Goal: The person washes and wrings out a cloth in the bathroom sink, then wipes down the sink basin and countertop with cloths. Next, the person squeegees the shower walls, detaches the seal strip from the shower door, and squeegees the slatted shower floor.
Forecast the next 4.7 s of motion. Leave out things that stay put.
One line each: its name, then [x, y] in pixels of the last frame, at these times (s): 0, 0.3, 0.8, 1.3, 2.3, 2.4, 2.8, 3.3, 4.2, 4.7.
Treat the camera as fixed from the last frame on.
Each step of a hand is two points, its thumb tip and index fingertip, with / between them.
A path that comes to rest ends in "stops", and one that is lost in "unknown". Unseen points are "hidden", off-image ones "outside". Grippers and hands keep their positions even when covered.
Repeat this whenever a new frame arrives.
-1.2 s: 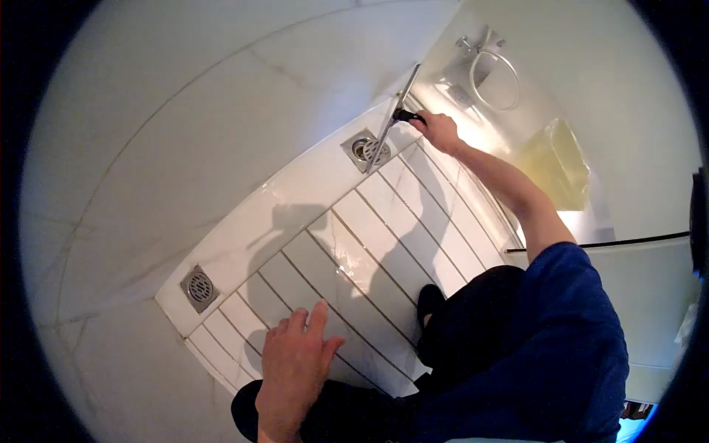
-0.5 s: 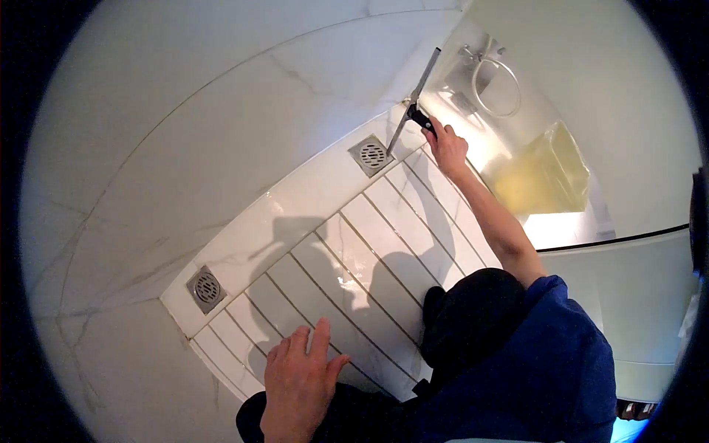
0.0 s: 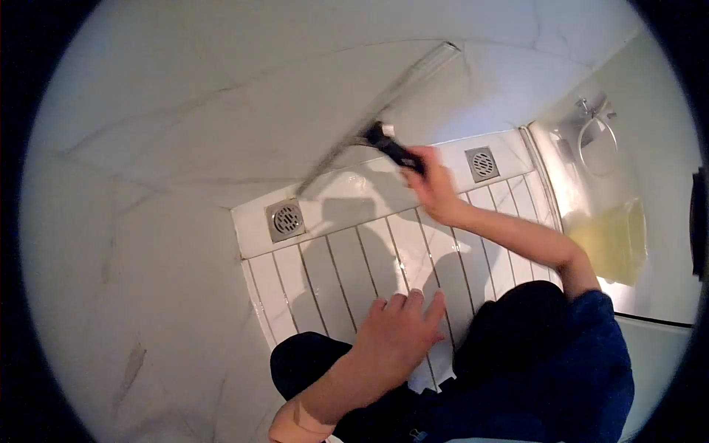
black-handled squeegee: [374, 133] [209, 176] [497, 120] [390, 193] hidden hidden hidden hidden hidden outside
left hand: [432, 334]/[434, 293] [410, 314]/[401, 274] [409, 308]/[399, 276] [430, 333]/[414, 305] unknown
right hand: [404, 172]/[406, 152] [252, 190]/[242, 174] [518, 136]/[515, 124] [440, 213]/[431, 185] unknown

